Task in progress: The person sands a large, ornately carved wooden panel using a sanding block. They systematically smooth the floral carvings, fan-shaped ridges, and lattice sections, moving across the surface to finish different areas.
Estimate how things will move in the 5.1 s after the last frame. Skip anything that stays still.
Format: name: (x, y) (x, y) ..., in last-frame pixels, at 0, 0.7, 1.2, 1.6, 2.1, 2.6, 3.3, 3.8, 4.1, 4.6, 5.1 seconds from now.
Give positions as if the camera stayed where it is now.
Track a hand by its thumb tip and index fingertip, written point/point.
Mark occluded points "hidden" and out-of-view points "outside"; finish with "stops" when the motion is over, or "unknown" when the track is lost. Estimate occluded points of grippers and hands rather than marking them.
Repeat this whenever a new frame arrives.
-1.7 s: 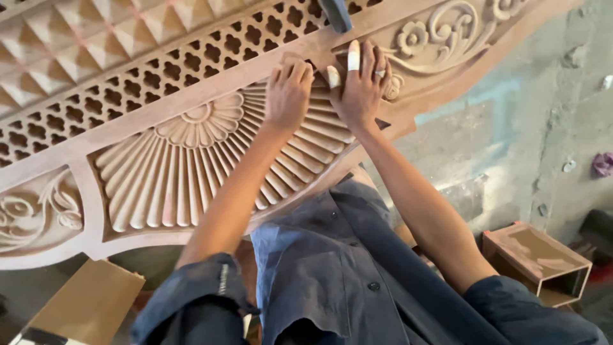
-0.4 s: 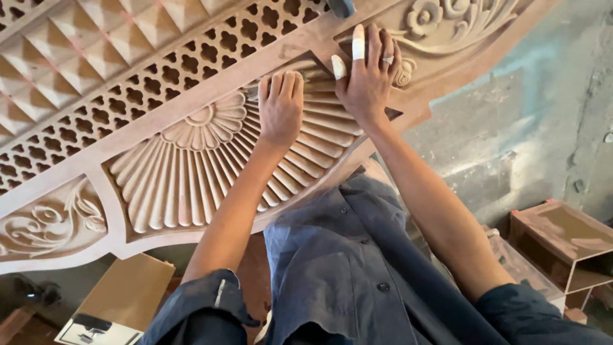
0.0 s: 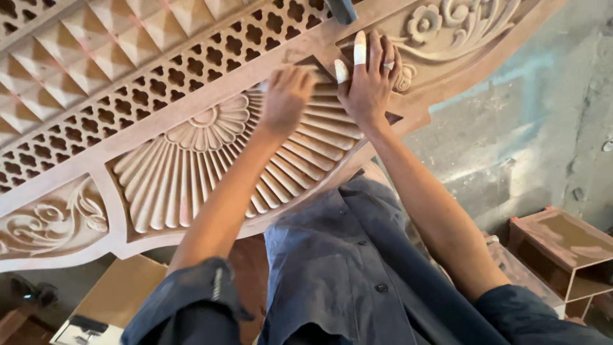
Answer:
gray piece of sandpaper: (278, 80) (258, 75) (286, 73) (286, 76) (261, 85) (226, 102) (270, 85) (285, 82) (271, 87) (290, 84) (295, 74)
left hand: (301, 76)/(309, 67) (295, 68)/(299, 63) (299, 76)/(313, 68) (304, 86)/(315, 75) (284, 87)/(298, 76) (261, 90)/(269, 81) (308, 90)/(313, 77) (294, 95)/(313, 69) (291, 96)/(297, 71) (316, 101)/(309, 75) (319, 101)/(318, 67)
right hand: (345, 65)/(365, 31) (342, 64)/(365, 31) (345, 64)/(365, 30) (346, 66)/(369, 29) (345, 61)/(368, 29) (345, 61)/(370, 29) (346, 61)/(370, 28) (354, 65)/(366, 25) (352, 60)/(366, 25) stops

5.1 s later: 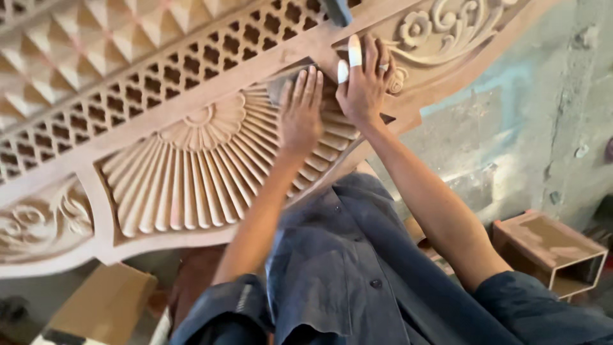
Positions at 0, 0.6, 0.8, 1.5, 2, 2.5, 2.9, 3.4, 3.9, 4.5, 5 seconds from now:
gray piece of sandpaper: (287, 86) (276, 116) (284, 120) (311, 130) (299, 82) (274, 83) (292, 82) (315, 81) (317, 81) (305, 82) (302, 84)
left hand: (310, 112)/(309, 80) (303, 116)/(303, 92) (288, 128)/(285, 121) (300, 132)/(308, 129) (263, 122)/(243, 120) (266, 116)/(245, 116) (265, 117)/(243, 115) (265, 119)/(242, 118) (265, 120)/(244, 118) (264, 124)/(241, 120) (260, 122)/(238, 119)
right hand: (346, 73)/(356, 43) (343, 66)/(356, 38) (339, 70)/(353, 40) (309, 132)/(305, 122) (305, 83)/(299, 77) (279, 85)/(271, 79) (297, 82)/(291, 78) (320, 83)/(313, 79) (322, 81)/(318, 77) (302, 82)/(297, 81) (308, 83)/(295, 80)

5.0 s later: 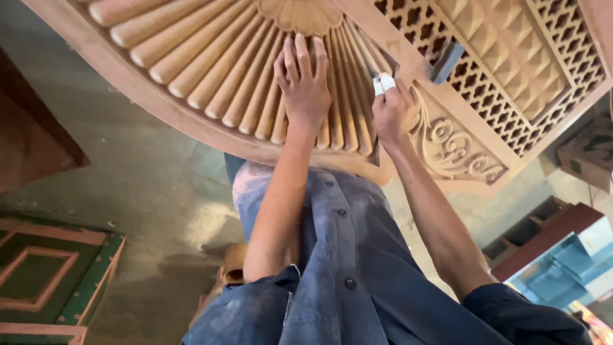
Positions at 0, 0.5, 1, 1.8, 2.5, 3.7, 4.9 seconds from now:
gray piece of sandpaper: (376, 78) (370, 67) (368, 56) (367, 57) (366, 82) (368, 45) (363, 103)
left hand: (322, 62)/(314, 36) (323, 63)/(316, 36) (321, 61)/(312, 37) (317, 81)/(316, 51) (311, 81)/(310, 52) (376, 90)/(382, 55) (377, 143)/(384, 109)
right hand: (380, 82)/(377, 70) (372, 75)/(371, 62) (388, 68)/(390, 51) (339, 102)/(364, 66) (335, 115)/(362, 83) (408, 112)/(430, 98) (409, 110)/(429, 97)

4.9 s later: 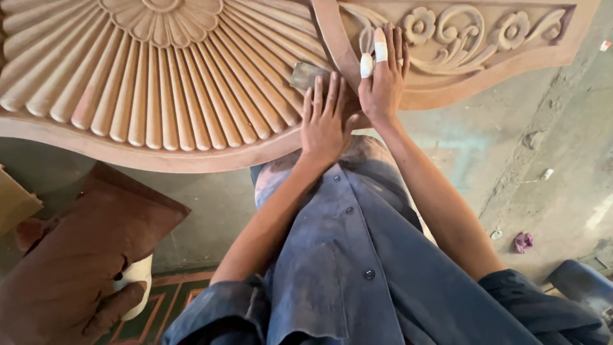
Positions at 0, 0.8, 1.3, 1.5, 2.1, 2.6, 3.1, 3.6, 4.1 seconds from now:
gray piece of sandpaper: (312, 79) (321, 88) (290, 81) (236, 37) (315, 86) (291, 90) (286, 82) (259, 46) (230, 32)
left hand: (350, 109)/(337, 72) (343, 124)/(336, 87) (309, 116)/(307, 78) (289, 86)/(273, 47) (326, 125)/(323, 83) (292, 124)/(296, 87) (284, 118)/(298, 85) (271, 108)/(273, 70) (253, 73)/(244, 34)
right hand: (367, 57)/(381, 30) (359, 55)/(377, 25) (355, 55)/(379, 25) (354, 56)/(379, 27) (354, 53)/(378, 24) (354, 53)/(380, 21) (354, 58)/(379, 26) stops

